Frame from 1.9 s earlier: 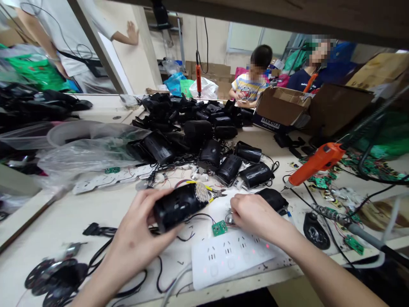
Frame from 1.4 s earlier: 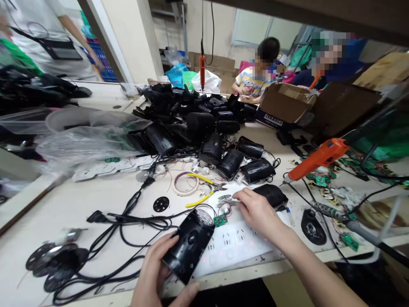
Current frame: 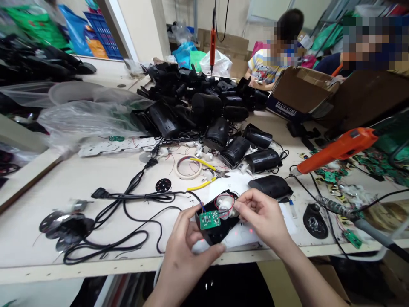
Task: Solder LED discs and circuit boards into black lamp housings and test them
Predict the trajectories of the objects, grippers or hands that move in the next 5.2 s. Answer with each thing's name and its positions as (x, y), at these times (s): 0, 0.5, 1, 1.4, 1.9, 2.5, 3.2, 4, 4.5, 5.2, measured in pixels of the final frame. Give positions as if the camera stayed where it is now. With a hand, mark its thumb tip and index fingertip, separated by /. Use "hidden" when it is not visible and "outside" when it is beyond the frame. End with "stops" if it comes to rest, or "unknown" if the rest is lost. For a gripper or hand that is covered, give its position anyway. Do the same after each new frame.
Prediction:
small green circuit board: (210, 220) (208, 218) (215, 237) (216, 236) (217, 236) (216, 234) (217, 232) (215, 222) stops
small silver motor with white gearbox: (226, 205) (226, 209) (226, 216) (228, 216) (226, 216) (225, 213) (226, 214) (226, 209) (225, 206) (226, 205)
black power cord with plug: (121, 213) (123, 214) (124, 212) (123, 212) (122, 213) (123, 212) (124, 212) (127, 212) (127, 211) (131, 209)
left hand: (220, 242)/(202, 207) (225, 245)/(201, 201) (226, 254)/(210, 221) (229, 251)/(209, 220) (228, 253)/(211, 221) (230, 251)/(210, 218) (231, 246)/(210, 217) (234, 239)/(218, 203) (234, 232)/(210, 191) (238, 228)/(225, 197)
right hand: (235, 203)/(238, 208) (235, 209)/(238, 214) (240, 215)/(240, 224) (240, 214)/(241, 224) (238, 214)/(240, 223) (237, 212)/(238, 223) (238, 213)/(239, 224) (240, 209)/(233, 210) (240, 207)/(231, 206) (240, 203)/(230, 204)

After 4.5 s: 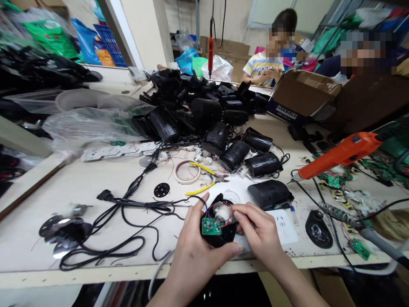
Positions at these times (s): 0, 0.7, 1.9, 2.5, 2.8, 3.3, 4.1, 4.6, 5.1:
black lamp housing half with clear lens: (220, 222) (221, 220) (220, 212) (223, 196) (225, 194) (226, 191) stops
small green circuit board: (212, 226) (214, 226) (213, 220) (219, 206) (220, 207) (222, 208) (224, 211) (225, 212) (228, 214)
small silver motor with white gearbox: (222, 212) (223, 211) (223, 206) (225, 193) stops
left hand: (232, 240)/(208, 197) (235, 236)/(222, 203) (233, 231)/(218, 196) (220, 218)/(209, 191) (207, 205)/(205, 204) (206, 201)/(211, 202) (212, 208)/(220, 203) (211, 208)/(222, 203) (212, 210)/(215, 214)
right hand: (238, 213)/(228, 212) (238, 209)/(228, 210) (234, 206)/(227, 210) (237, 194)/(229, 194) (238, 195)/(228, 195) (222, 217)/(223, 206) (219, 212)/(229, 211) (222, 216)/(229, 211) (227, 219)/(232, 215)

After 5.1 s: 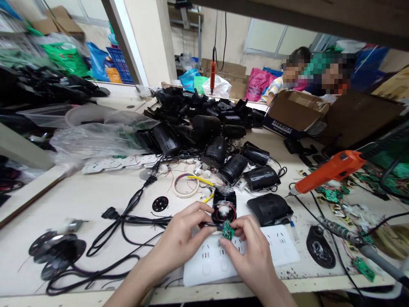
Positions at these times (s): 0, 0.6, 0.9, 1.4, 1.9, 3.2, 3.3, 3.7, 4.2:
black lamp housing half with clear lens: (224, 206) (224, 206) (226, 209) (226, 206) (224, 202) (94, 239) (94, 238) (115, 231) (137, 223)
small green circuit board: (228, 230) (223, 224) (224, 222) (224, 221) hidden (109, 249) (109, 249) (126, 243) (146, 233)
small silver motor with white gearbox: (224, 210) (224, 210) (226, 208) (225, 208) (223, 203) (104, 236) (104, 235) (123, 229) (143, 222)
black power cord with plug: (123, 235) (137, 235) (138, 235) (138, 235) (140, 233) (150, 247) (151, 247) (158, 259) (166, 267)
left hand: (212, 226)/(215, 230) (221, 253)/(231, 248) (210, 228)/(208, 218) (224, 215)/(217, 195) (229, 214)/(222, 198) (113, 241)/(109, 234) (113, 240)/(107, 233) (133, 234)/(125, 228) (152, 229)/(139, 219)
right hand: (227, 235)/(231, 231) (236, 226)/(224, 224) (235, 221)/(225, 221) (236, 223)/(226, 227) (236, 221)/(222, 223) (150, 232)/(147, 235) (148, 235)/(149, 246) (157, 235)/(156, 251) (177, 227)/(174, 236)

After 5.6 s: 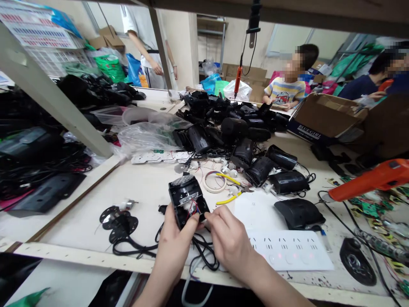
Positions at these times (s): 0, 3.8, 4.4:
black lamp housing half with clear lens: (188, 201) (214, 221) (231, 235)
small green circuit board: (192, 212) (210, 234) (227, 248)
small silver motor with white gearbox: (189, 204) (214, 221) (233, 231)
black power cord with plug: (202, 248) (174, 229) (176, 237)
left hand: (198, 210)/(187, 200) (229, 241)/(218, 215) (248, 260)/(241, 236)
right hand: (214, 222)/(201, 218) (253, 265)/(242, 268) (245, 240)/(231, 235)

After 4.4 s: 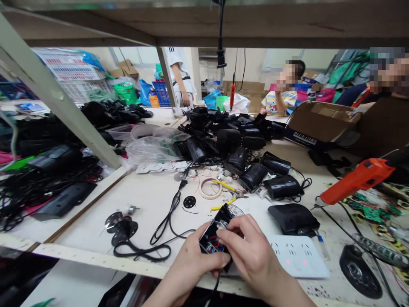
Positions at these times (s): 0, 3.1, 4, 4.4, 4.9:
black lamp housing half with clear lens: (217, 235) (221, 226) (214, 233) stops
small green circuit board: (213, 246) (219, 234) (212, 238) stops
small silver motor with white gearbox: (219, 230) (225, 219) (217, 225) stops
black power cord with plug: (166, 235) (174, 219) (164, 231) (166, 229) (168, 226)
left hand: (230, 257)/(228, 236) (234, 234)/(219, 209) (226, 233)/(214, 217) stops
right hand: (229, 239)/(217, 234) (242, 226)/(229, 221) (233, 227)/(223, 225) stops

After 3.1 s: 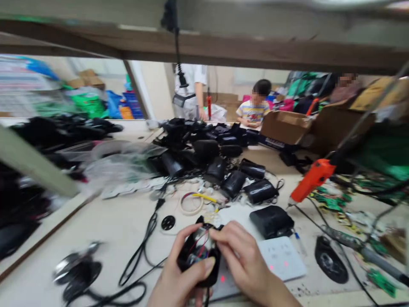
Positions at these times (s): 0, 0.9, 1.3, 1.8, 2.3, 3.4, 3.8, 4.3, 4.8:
black lamp housing half with clear lens: (199, 250) (193, 260) (194, 259) (194, 258) (193, 254) (191, 253) (185, 260) (196, 257) (208, 254)
small green circuit board: (197, 260) (190, 266) (192, 266) (192, 264) (190, 261) (187, 265) (182, 269) (193, 269) (205, 270)
small silver motor with white gearbox: (203, 240) (195, 249) (197, 248) (197, 248) (195, 244) (193, 246) (185, 249) (198, 246) (210, 243)
black power cord with plug: (142, 256) (130, 273) (132, 270) (135, 265) (132, 267) (130, 271) (118, 279) (118, 283) (119, 287)
left hand: (212, 256)/(197, 230) (205, 257)/(192, 240) (206, 257)/(193, 240) (205, 256)/(192, 239) (204, 252)/(190, 234) (203, 260)/(189, 236) (196, 273)/(184, 240) unknown
right hand: (221, 244)/(207, 242) (212, 247)/(202, 248) (214, 246)/(204, 250) (214, 244)/(202, 247) (213, 238)/(201, 239) (211, 243)/(196, 237) (198, 251)/(189, 242) unknown

